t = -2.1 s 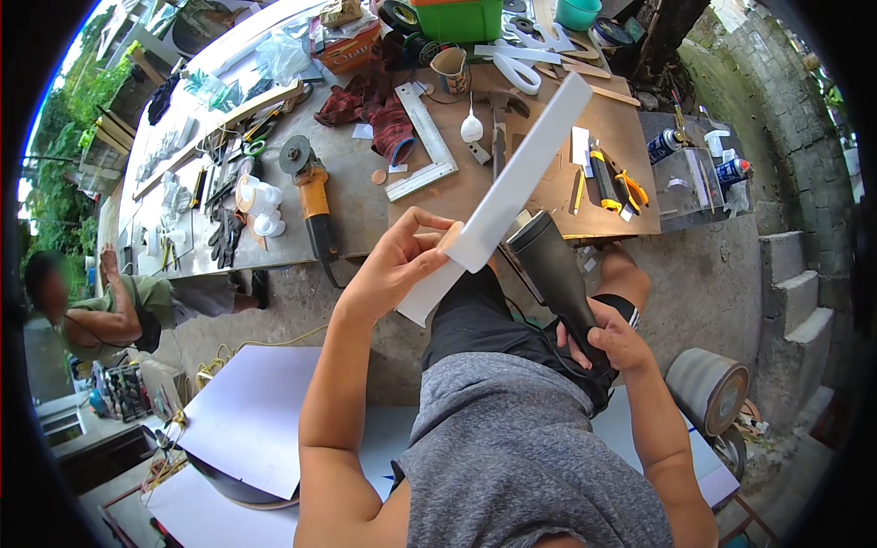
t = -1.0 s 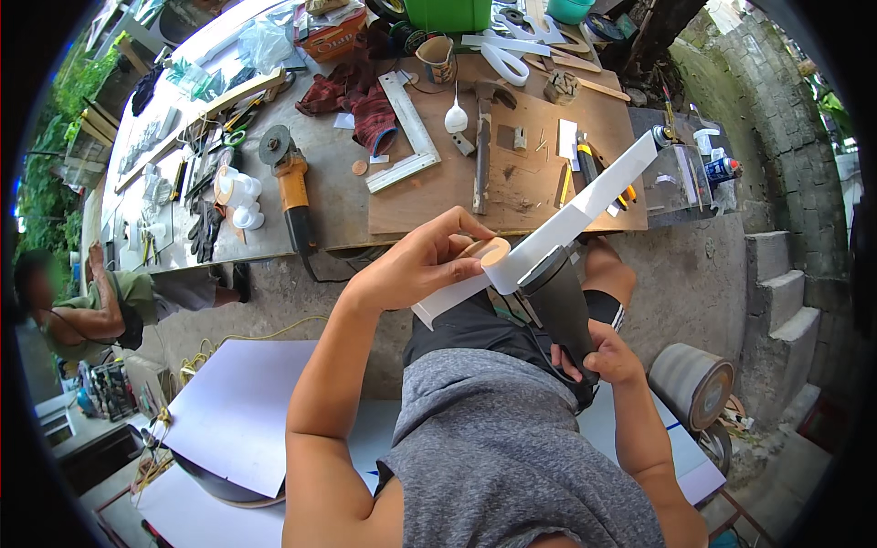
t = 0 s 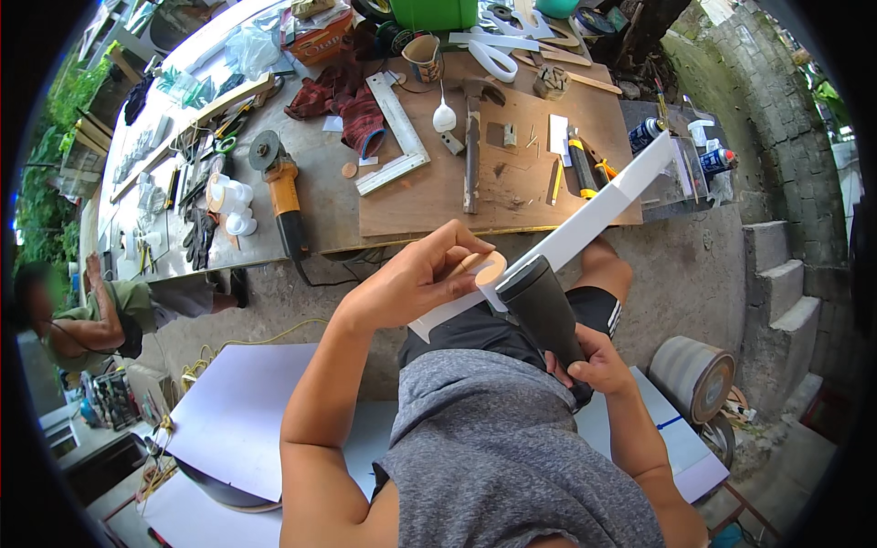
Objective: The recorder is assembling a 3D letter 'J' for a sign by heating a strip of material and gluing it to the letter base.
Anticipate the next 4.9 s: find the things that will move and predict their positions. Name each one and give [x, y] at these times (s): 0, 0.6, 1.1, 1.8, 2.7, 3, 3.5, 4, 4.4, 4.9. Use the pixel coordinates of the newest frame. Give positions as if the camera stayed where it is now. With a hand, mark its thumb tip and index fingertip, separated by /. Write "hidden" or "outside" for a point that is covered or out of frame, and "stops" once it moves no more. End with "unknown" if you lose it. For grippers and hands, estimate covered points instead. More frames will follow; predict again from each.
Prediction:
letter J base with white plastic strip: [491, 288] [494, 291] [488, 289] [491, 290] [492, 292] [486, 288] [471, 261] [485, 238] [495, 221] [512, 204]
black hair straightener: [550, 322] [548, 327] [542, 322] [544, 320] [543, 323] [540, 321] [528, 306] [536, 290] [542, 282] [558, 268]
left hand: [473, 281]/[484, 251] [477, 284]/[487, 256] [470, 281]/[478, 257] [474, 278]/[483, 256] [474, 284]/[483, 258] [474, 279]/[486, 248] [440, 223]/[451, 196] [427, 214]/[434, 203] [399, 220]/[402, 213] [460, 277]/[461, 273]
right hand: [574, 372]/[548, 341] [572, 371]/[549, 345] [567, 371]/[544, 346] [568, 369]/[544, 344] [568, 371]/[544, 347] [561, 369]/[541, 340] [546, 357]/[536, 321] [549, 345]/[544, 307] [547, 336]/[543, 297] [561, 325]/[551, 290]

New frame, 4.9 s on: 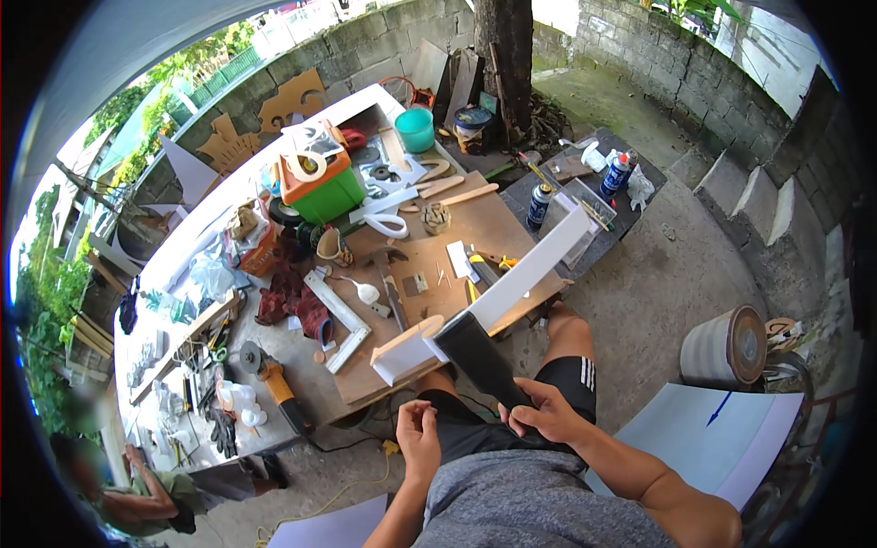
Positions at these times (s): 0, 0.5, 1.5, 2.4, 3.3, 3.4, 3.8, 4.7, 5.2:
letter J base with white plastic strip: [430, 341] [424, 346] [424, 355] [434, 352] [440, 354] stops
left hand: [428, 408]/[428, 405] [445, 417]/[447, 412] [393, 388]/[400, 379] [418, 388]/[400, 366] [427, 390]/[415, 369] [433, 390]/[421, 368] [456, 398]/[442, 368] [467, 398]/[461, 373] [467, 404]/[462, 384]
right hand: [513, 411]/[496, 388] [508, 418]/[493, 390] [510, 422]/[489, 400] [516, 413]/[494, 405] stops

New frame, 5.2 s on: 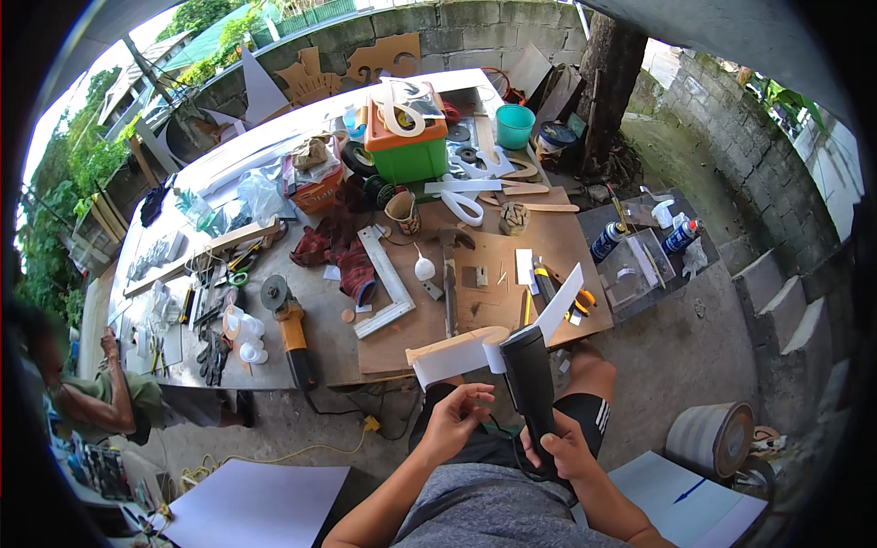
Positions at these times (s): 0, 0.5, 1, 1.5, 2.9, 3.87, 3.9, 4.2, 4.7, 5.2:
letter J base with white plastic strip: [491, 355] [496, 352] [517, 345] [521, 337] [467, 357] [428, 341] [424, 342] [420, 354] [427, 364] [437, 360]
black hair straightener: [533, 390] [535, 388] [552, 382] [554, 377] [514, 395] [483, 388] [481, 389] [474, 395] [477, 396] [505, 386]
left hand: [487, 410]/[491, 389] [487, 406]/[494, 390] [494, 385]/[492, 368] [490, 377]/[491, 356] [456, 379]/[430, 332] [421, 368]/[400, 335] [417, 368]/[395, 336] [414, 379]/[396, 349] [423, 385]/[403, 360] [425, 382]/[405, 358]
right hand: [545, 435]/[524, 419] [548, 433]/[527, 420] [561, 429]/[538, 408] [563, 423]/[541, 403] [535, 439]/[512, 419] [497, 414]/[486, 422] [493, 414]/[484, 423] [485, 417]/[479, 427] [490, 423]/[485, 430] [522, 408]/[498, 419]

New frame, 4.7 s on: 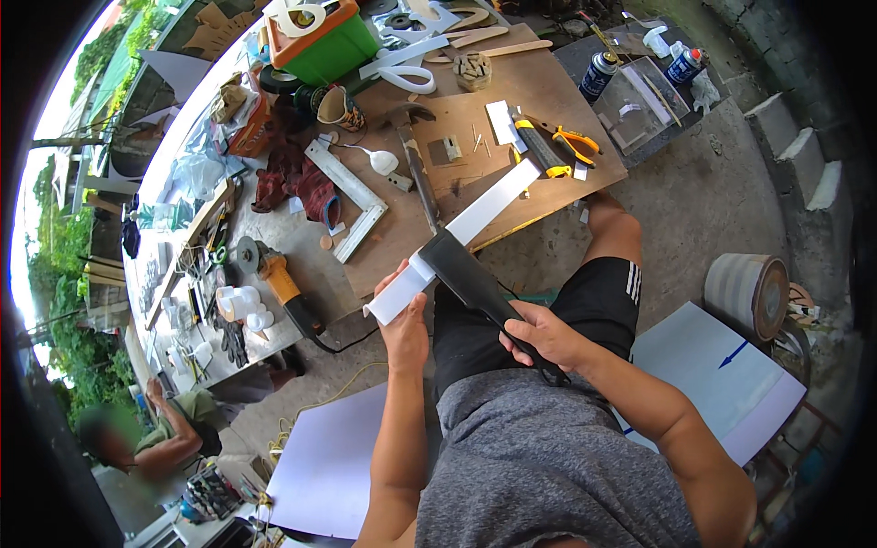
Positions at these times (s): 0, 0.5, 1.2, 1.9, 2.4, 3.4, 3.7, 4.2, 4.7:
letter J base with white plastic strip: [421, 269] [429, 262] [430, 266] [432, 265] [430, 271] [444, 267] stops
black hair straightener: [484, 293] [511, 277] [503, 273] [499, 281] [501, 277] [521, 280] stops
left hand: [422, 295]/[395, 273] [421, 293]/[395, 270] [425, 297]/[399, 273] [424, 296]/[399, 272] [421, 303]/[386, 270] [428, 307]/[388, 262] stops
right hand: [504, 323]/[503, 330] [535, 303]/[514, 314] [528, 296]/[515, 309] [518, 302]/[513, 314] [528, 319]/[522, 320] [544, 330]/[526, 318] [544, 332]/[525, 320] [544, 337]/[524, 324] [549, 340]/[526, 326]

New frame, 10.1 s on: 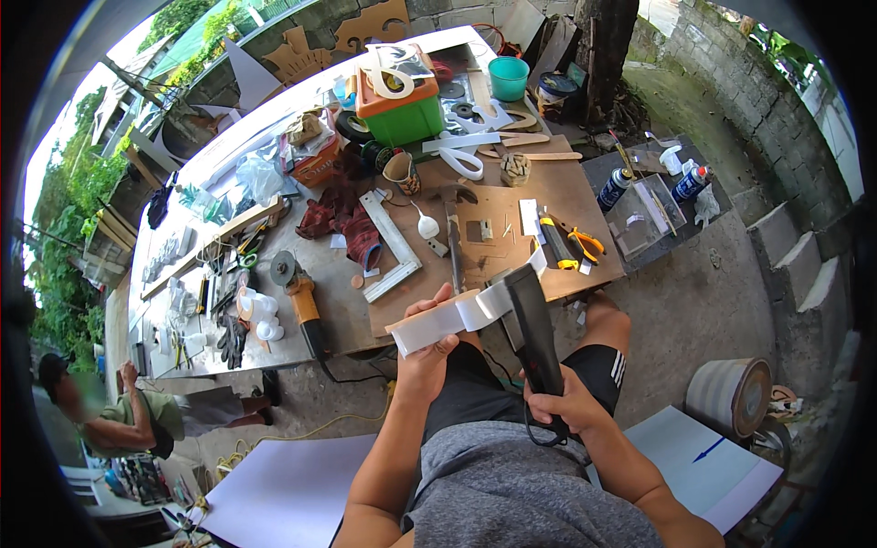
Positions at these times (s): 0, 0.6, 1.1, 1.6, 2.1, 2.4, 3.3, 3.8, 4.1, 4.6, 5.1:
letter J base with white plastic strip: [473, 312] [470, 307] [453, 293] [470, 305] [470, 311] [471, 310] [483, 320] [478, 315] [467, 299] [331, 226] [274, 231]
black hair straightener: [536, 342] [540, 341] [539, 342] [529, 349] [523, 352] [521, 351] [533, 355] [529, 350] [535, 344] [465, 344] [352, 316]
left hand: [457, 339]/[432, 302] [453, 334]/[427, 298] [443, 326]/[415, 291] [456, 331]/[426, 297] [468, 336]/[437, 302] [467, 338]/[436, 300] [482, 354]/[444, 316] [479, 352]/[438, 311] [462, 334]/[421, 294] [320, 239]/[300, 218] [258, 239]/[249, 222]
right hand: [535, 396]/[522, 376] [561, 372]/[522, 376] [576, 357]/[522, 378] [566, 374]/[517, 386] [547, 378]/[522, 386] [545, 379]/[525, 387] [557, 392]/[526, 392] [558, 388]/[524, 387] [544, 396]/[515, 379] [478, 392]/[472, 361] [361, 346]/[371, 303]

